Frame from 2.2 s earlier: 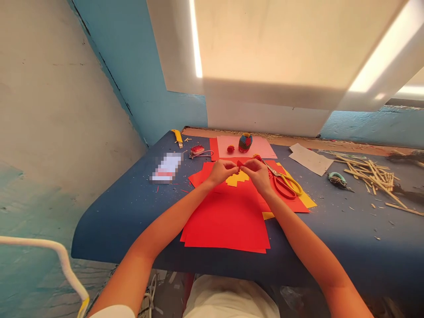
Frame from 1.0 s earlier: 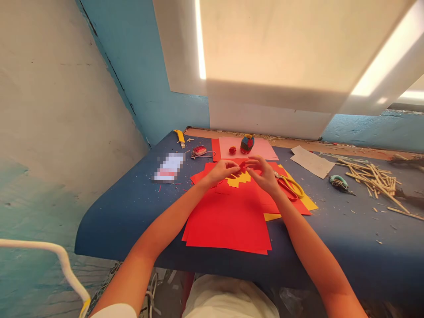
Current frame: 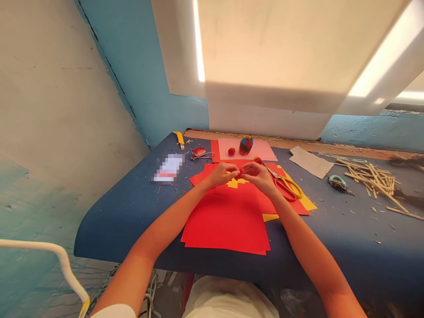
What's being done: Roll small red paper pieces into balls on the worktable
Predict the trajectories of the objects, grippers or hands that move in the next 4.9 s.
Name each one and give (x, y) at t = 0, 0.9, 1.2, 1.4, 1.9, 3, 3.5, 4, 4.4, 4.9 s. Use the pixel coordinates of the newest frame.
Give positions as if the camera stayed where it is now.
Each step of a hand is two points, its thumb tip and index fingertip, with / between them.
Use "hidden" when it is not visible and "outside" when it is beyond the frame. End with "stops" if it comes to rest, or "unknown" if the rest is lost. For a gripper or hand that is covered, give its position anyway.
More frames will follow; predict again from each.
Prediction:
left hand: (239, 173)/(239, 178) (237, 174)/(241, 178) (238, 176)/(238, 181) (238, 176)/(236, 181) (239, 172)/(242, 175) (240, 168)/(240, 170) (240, 172)/(240, 175) (241, 167)/(243, 168) (240, 169)/(240, 173) (242, 172)/(243, 175)

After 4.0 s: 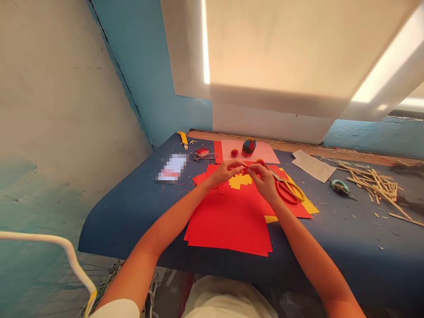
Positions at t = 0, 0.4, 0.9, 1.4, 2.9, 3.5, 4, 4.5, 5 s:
small red paper piece: (245, 167) (244, 170) (246, 172) (245, 170) (243, 168) (245, 169) (270, 175) stops
small red paper piece: hidden hidden hidden hidden hidden hidden (215, 179) (215, 177) (224, 171)
left hand: (244, 168)/(246, 170) (244, 170)/(243, 174) (245, 173)/(246, 176) (243, 170)/(244, 173) (243, 169)/(242, 168) (242, 169)/(241, 171) (218, 186)/(215, 179) (214, 178)/(212, 177) (231, 178)/(233, 171)
right hand: (248, 169)/(247, 171) (247, 172)/(246, 173) (248, 172)/(246, 175) (247, 173)/(245, 173) (246, 171)/(247, 164) (250, 170)/(244, 172) (272, 174)/(271, 175) (269, 169)/(272, 168) (233, 183)/(225, 187)

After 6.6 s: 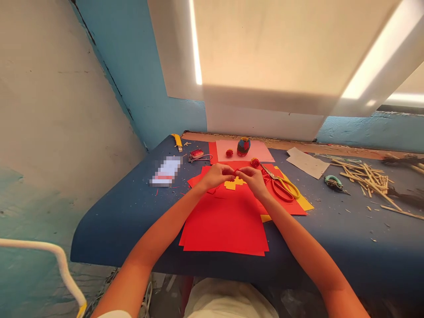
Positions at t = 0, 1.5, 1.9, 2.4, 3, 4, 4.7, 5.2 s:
left hand: (236, 178)/(237, 176) (243, 171)/(238, 177) (243, 171)/(240, 175) (235, 172)/(235, 173) (237, 174)/(239, 175) (239, 168)/(237, 169) (234, 170)/(237, 172) (233, 169)/(235, 174)
right hand: (236, 172)/(237, 174) (243, 165)/(243, 165) (241, 170)/(243, 172) (238, 176)/(234, 178) (239, 173)/(240, 175) (238, 171)/(239, 166) (240, 171)/(238, 171) (243, 173)/(235, 173)

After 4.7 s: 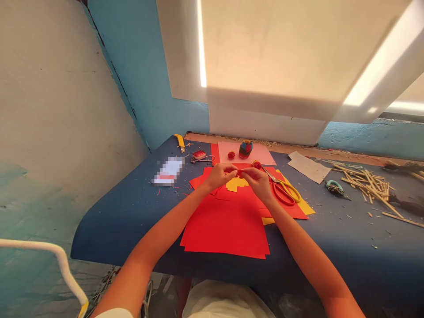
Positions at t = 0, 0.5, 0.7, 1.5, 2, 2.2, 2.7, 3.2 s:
small red paper piece: (239, 171) (236, 175) (236, 174) (238, 184) (239, 170) stops
left hand: (236, 172)/(239, 174) (236, 171)/(237, 176) (237, 171)/(237, 175) (236, 184)/(237, 189) (238, 170)/(237, 174) (240, 170)/(239, 173) (242, 174)/(241, 176) (242, 173)/(241, 175)
right hand: (243, 173)/(240, 173) (245, 175)/(237, 175) (245, 176)/(236, 176) (242, 182)/(238, 176) (241, 176)/(238, 175) (243, 173)/(241, 174) stops

